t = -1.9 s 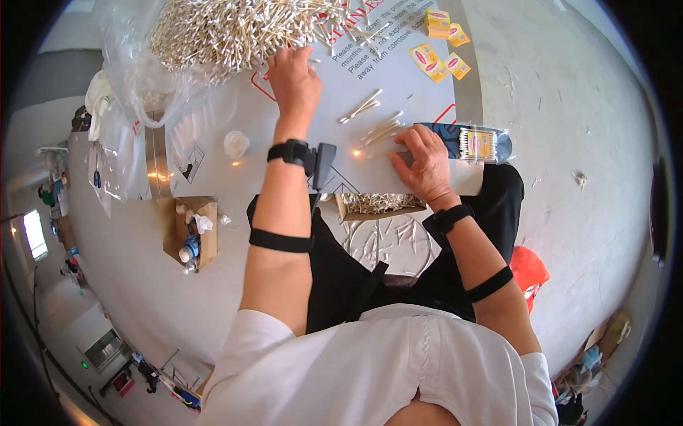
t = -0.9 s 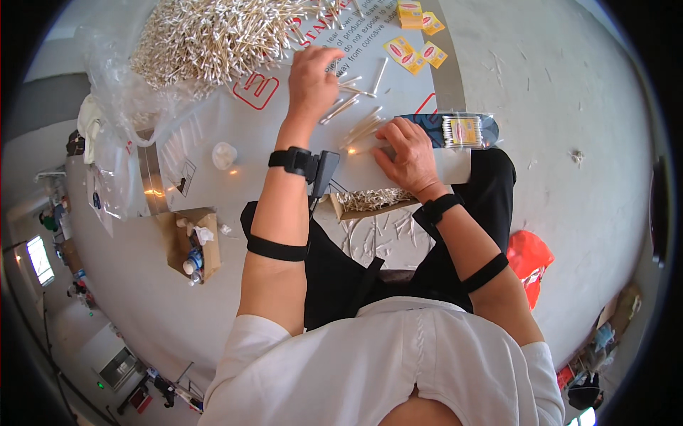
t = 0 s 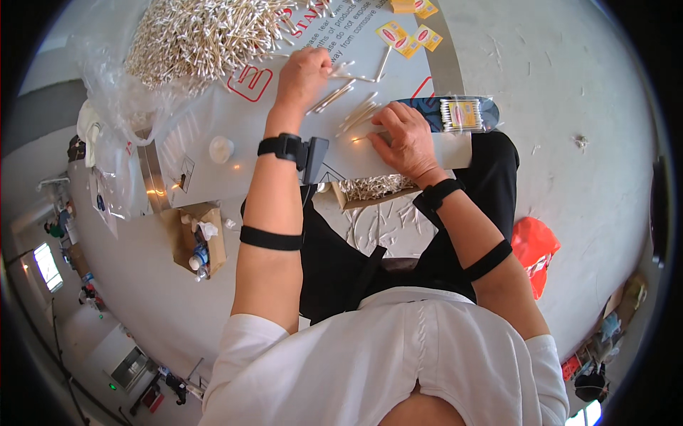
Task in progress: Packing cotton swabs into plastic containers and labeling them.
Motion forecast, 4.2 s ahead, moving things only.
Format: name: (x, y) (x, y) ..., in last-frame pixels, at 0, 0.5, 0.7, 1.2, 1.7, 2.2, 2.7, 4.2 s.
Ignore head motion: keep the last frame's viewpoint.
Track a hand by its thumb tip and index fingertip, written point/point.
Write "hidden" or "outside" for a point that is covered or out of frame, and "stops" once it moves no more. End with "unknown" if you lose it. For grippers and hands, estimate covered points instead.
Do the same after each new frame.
left hand: (325, 66)/(324, 64) (369, 57)/(379, 53) (328, 68)/(330, 63) (373, 126)/(343, 92) (322, 105)/(289, 86) (356, 107)/(343, 94) (360, 140)/(356, 127) (381, 133)/(352, 95)
right hand: (377, 137)/(380, 122) (375, 136)/(380, 122) (376, 136)/(381, 124) (381, 132)/(381, 127) (399, 88)/(401, 70) (393, 78)/(382, 65) (397, 74)/(382, 67) (405, 91)/(391, 78)

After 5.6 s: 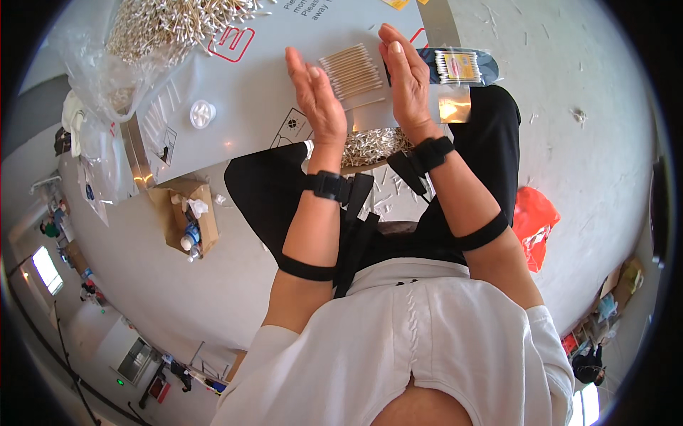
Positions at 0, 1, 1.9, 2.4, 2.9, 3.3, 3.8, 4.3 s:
bunch of cotton swabs: (351, 72) (351, 72) (351, 72) (365, 61) (361, 57) (358, 54) (354, 50) (353, 50)
left hand: (314, 67)/(289, 49) (355, 117)/(328, 88) (379, 114)/(346, 71) (383, 82)/(342, 42) unknown
right hand: (394, 43)/(384, 28) (401, 109)/(397, 97) (400, 112)/(402, 107) stops

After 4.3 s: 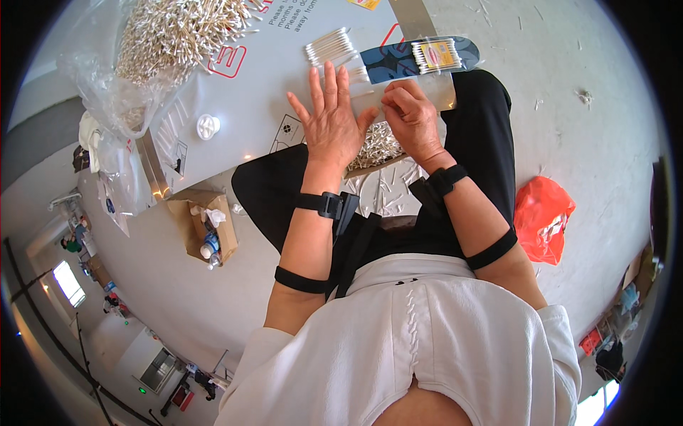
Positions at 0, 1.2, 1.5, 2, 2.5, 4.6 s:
left hand: (374, 110)/(340, 70) (366, 106)/(337, 69) (367, 108)/(340, 73) (338, 77)/(336, 72) (348, 80)/(336, 55) (367, 81)/(343, 65)
right hand: (388, 108)/(388, 103) (388, 106)/(389, 103) (381, 105)/(384, 94) (368, 89)/(369, 78) (368, 78)/(372, 76) unknown

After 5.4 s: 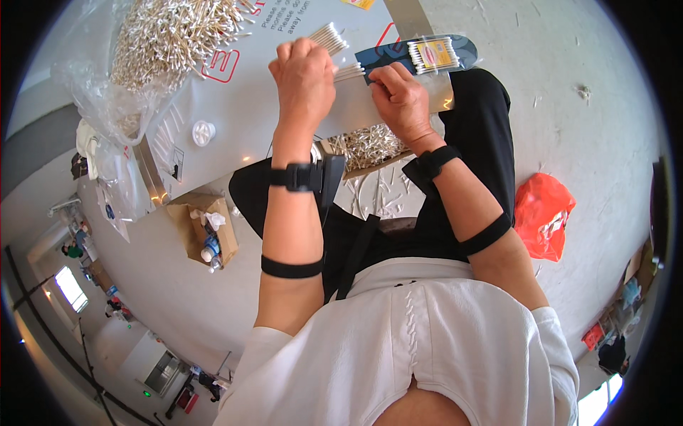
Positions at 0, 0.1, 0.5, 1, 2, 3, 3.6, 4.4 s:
bunch of cotton swabs: (330, 47) (323, 50) (327, 49) hidden hidden (339, 64) (338, 69) hidden
left hand: (329, 70)/(329, 68) (341, 111)/(338, 109) (342, 79)/(324, 52) unknown
right hand: (374, 86)/(372, 79) (375, 83)/(374, 78) (375, 85)/(374, 78) (373, 85)/(372, 78) (374, 88)/(372, 82) (377, 62)/(378, 56) (355, 29)/(347, 22) (385, 82)/(384, 79)

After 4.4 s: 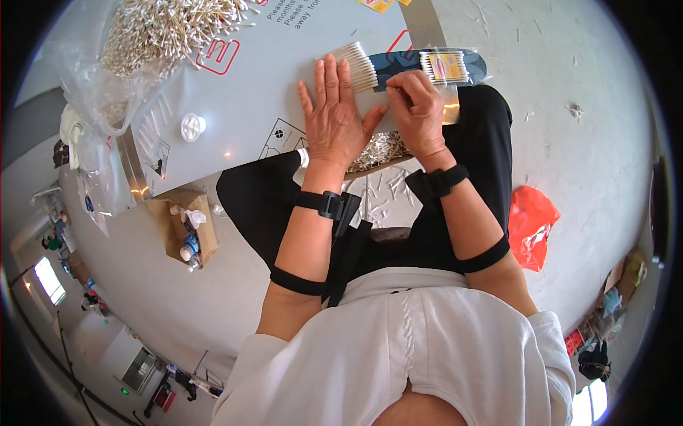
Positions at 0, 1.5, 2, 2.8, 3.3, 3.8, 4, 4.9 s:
right hand: (392, 89)/(391, 86) (381, 82)/(382, 81) (379, 73)/(376, 62) (376, 70)/(375, 61) (370, 53)/(366, 44) (374, 65)/(368, 51) (379, 86)/(363, 60) (383, 91)/(366, 58)

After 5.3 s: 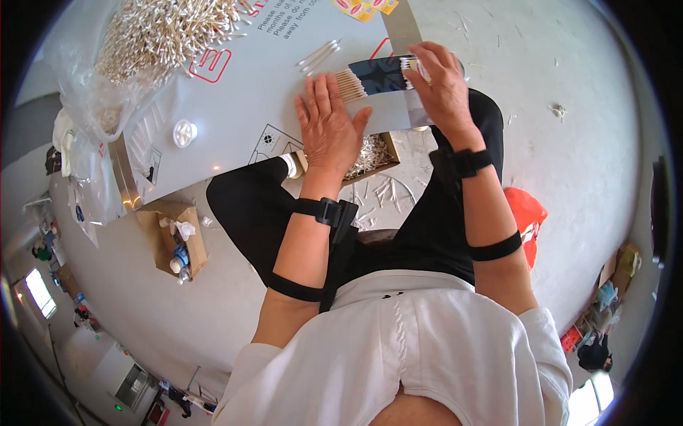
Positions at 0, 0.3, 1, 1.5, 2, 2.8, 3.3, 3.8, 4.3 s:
bunch of cotton swabs: (343, 85) (360, 78) (389, 72) (391, 70) (392, 73) (400, 72) (387, 76) (387, 76) (399, 73)
clear swab packet with yellow label: (423, 69) (421, 71) (417, 70) (418, 70) (411, 72) stops
left hand: (368, 110)/(331, 74) (386, 101)/(346, 65) (412, 98)/(381, 57) (406, 84)/(375, 48) (372, 60)/(356, 41) (375, 43)/(363, 26) (383, 63)/(353, 38) (388, 60)/(351, 35) (378, 46)/(354, 30)
right hand: (409, 72)/(411, 48) (410, 98)/(426, 55) (410, 102)/(422, 58) (420, 81)/(439, 48) (434, 52)/(426, 52) (434, 54)/(423, 52) (434, 54)/(421, 56) (433, 54)/(427, 59) (433, 53)/(428, 58)

